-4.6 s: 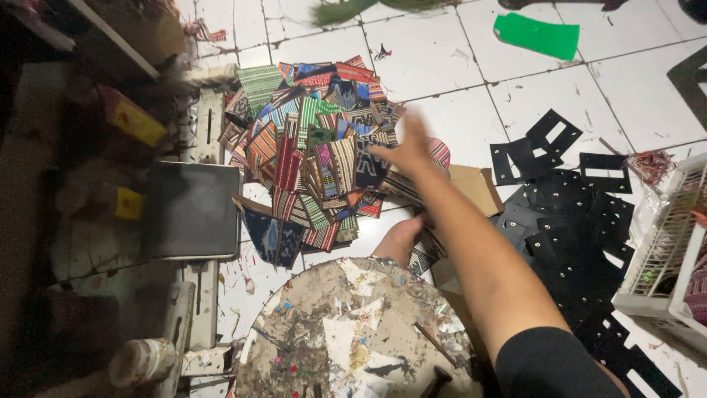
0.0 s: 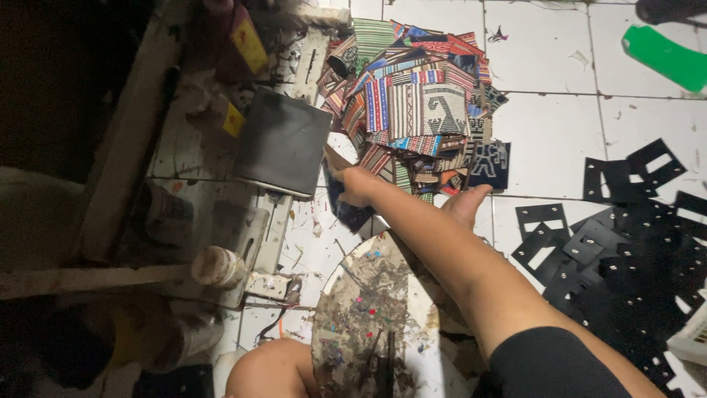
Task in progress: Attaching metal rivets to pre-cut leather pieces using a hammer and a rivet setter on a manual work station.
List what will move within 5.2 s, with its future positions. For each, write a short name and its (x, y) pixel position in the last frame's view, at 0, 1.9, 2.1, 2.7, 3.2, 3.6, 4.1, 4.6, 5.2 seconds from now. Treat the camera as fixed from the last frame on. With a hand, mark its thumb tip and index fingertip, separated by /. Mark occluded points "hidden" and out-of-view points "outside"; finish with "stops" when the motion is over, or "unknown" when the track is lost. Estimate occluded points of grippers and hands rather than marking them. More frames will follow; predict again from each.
black slotted leather piece: hidden hidden hidden (654, 305) outside outside stops
dark blue ikat fabric piece: (348, 206) (420, 150) stops
right hand: (340, 199)/(338, 181) (599, 307)/(616, 310) (575, 328)/(617, 316) (653, 319)/(656, 327) outside outside outside/(558, 394) outside outside

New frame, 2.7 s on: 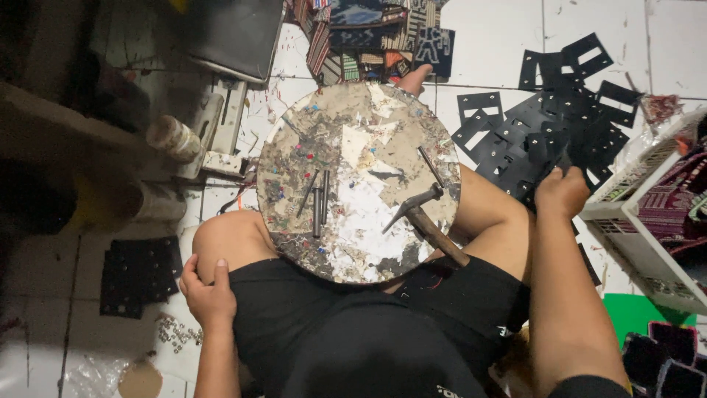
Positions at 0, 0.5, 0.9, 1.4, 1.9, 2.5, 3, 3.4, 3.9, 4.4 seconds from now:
black slotted leather piece: (561, 158) (462, 199) (356, 232) (356, 232) (356, 232) (356, 232) (356, 232) (356, 232) (356, 232) (372, 237)
small metal rivet: hidden hidden hidden hidden hidden (209, 364) (184, 349) (347, 311) (400, 293) (416, 291)
left hand: (219, 264)/(194, 257) (235, 269)/(201, 253) (286, 281)/(271, 261) (142, 328)/(125, 321) (187, 347)/(186, 339) (218, 366)/(210, 365) (182, 351)/(184, 353) (344, 310)/(347, 306) (377, 287)/(376, 266) (368, 220)/(368, 203)
right hand: (559, 170)/(561, 178) (503, 195)/(502, 196) (413, 215)/(420, 199) (464, 225)/(466, 214) (530, 242)/(546, 232) (527, 239)/(544, 230) (532, 243)/(546, 232) (364, 332)/(355, 305) (404, 297)/(400, 286) (419, 292)/(421, 285)

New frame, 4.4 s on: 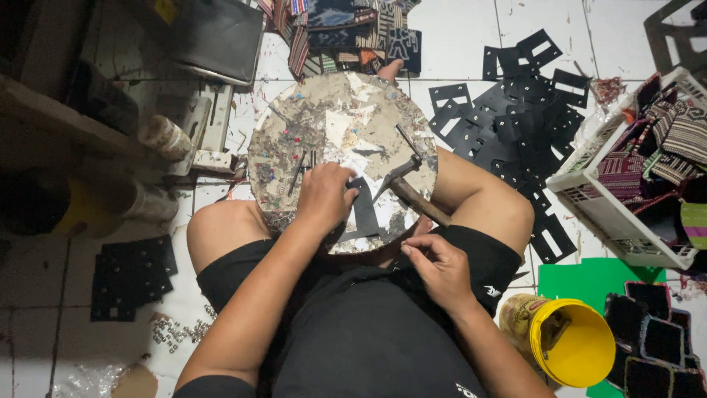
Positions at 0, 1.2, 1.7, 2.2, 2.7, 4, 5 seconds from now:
black slotted leather piece: (360, 210) (372, 245) (350, 251) (336, 225) (343, 195) (345, 181) (343, 186)
wooden-handled hammer: (410, 192) (410, 192) (406, 190) (414, 190) (379, 136) (378, 145) (378, 145)
small metal rivet: (403, 245) (386, 247) hidden hidden hidden hidden hidden
left hand: (355, 193)/(353, 177) (383, 256)/(382, 240) (346, 248)/(346, 237) (336, 230)/(339, 220) (368, 215)/(369, 217) (363, 229)/(364, 206) (160, 292)/(145, 284)
right hand: (406, 247)/(407, 240) (390, 248)/(399, 231) (413, 231)/(424, 204) (430, 215)/(430, 213) (386, 157)/(397, 148) (366, 207)/(370, 203) (364, 205)/(368, 201)

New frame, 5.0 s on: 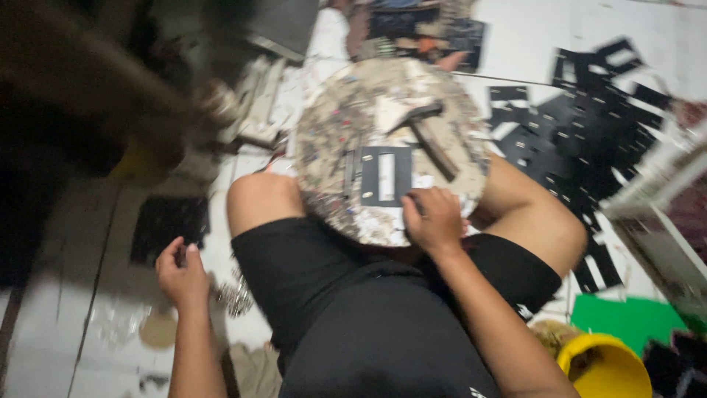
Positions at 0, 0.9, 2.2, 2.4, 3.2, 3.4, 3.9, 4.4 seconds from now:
small metal rivet: hidden hidden hidden hidden hidden (215, 295) (206, 286) (197, 276)
left hand: (193, 249)/(180, 239) (209, 294)/(205, 288) (215, 300)/(209, 296) (216, 299)/(211, 297) (202, 299)/(207, 297) (215, 294)/(212, 296) (220, 294)/(214, 296) (202, 275)/(194, 276)

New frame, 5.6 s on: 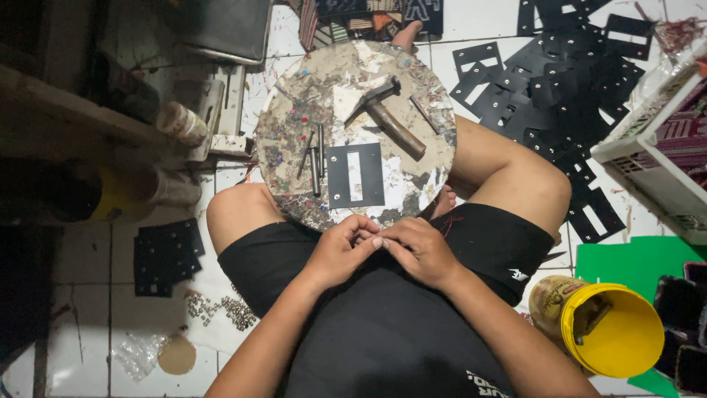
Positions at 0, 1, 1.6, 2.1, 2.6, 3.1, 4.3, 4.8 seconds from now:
black slotted leather piece: (356, 176) (349, 161) (345, 167) (348, 163) (348, 164) (348, 166) (354, 173) (350, 173)
small metal rivet: (378, 235) (390, 184) (358, 153) (362, 153) (360, 152) hidden hidden hidden
left hand: (377, 240)/(376, 230) (354, 173)/(358, 155) (347, 172)/(357, 153) (346, 175)/(353, 154) (350, 174)/(354, 152) (352, 171)/(359, 150) (364, 180)/(363, 155) (343, 185)/(341, 171)
right hand: (383, 240)/(375, 235) (393, 188)/(393, 181) (360, 156)/(360, 150) (361, 153)/(365, 148) (362, 154)/(359, 149) (357, 148)/(360, 150) (377, 191)/(373, 172) (384, 189)/(384, 172)

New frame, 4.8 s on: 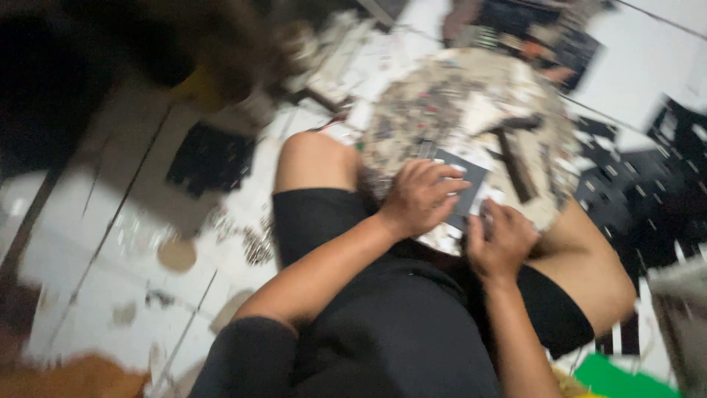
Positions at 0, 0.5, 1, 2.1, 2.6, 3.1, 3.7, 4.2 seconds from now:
small metal rivet: hidden hidden hidden hidden (405, 242) (445, 253) (463, 216) (462, 214)
left hand: (457, 199)/(466, 185) (226, 193)/(226, 180) (240, 223)/(250, 217) (252, 215)/(251, 216) (403, 241)/(406, 243) (438, 252)/(443, 251) (436, 268)/(455, 228) (430, 265)/(453, 228)
right hand: (476, 217)/(486, 202) (471, 217)/(483, 208) (469, 216)/(479, 207) (468, 215)/(482, 206) (425, 261)/(429, 244) (453, 260)/(450, 252) (464, 220)/(466, 216) (462, 216)/(465, 213)

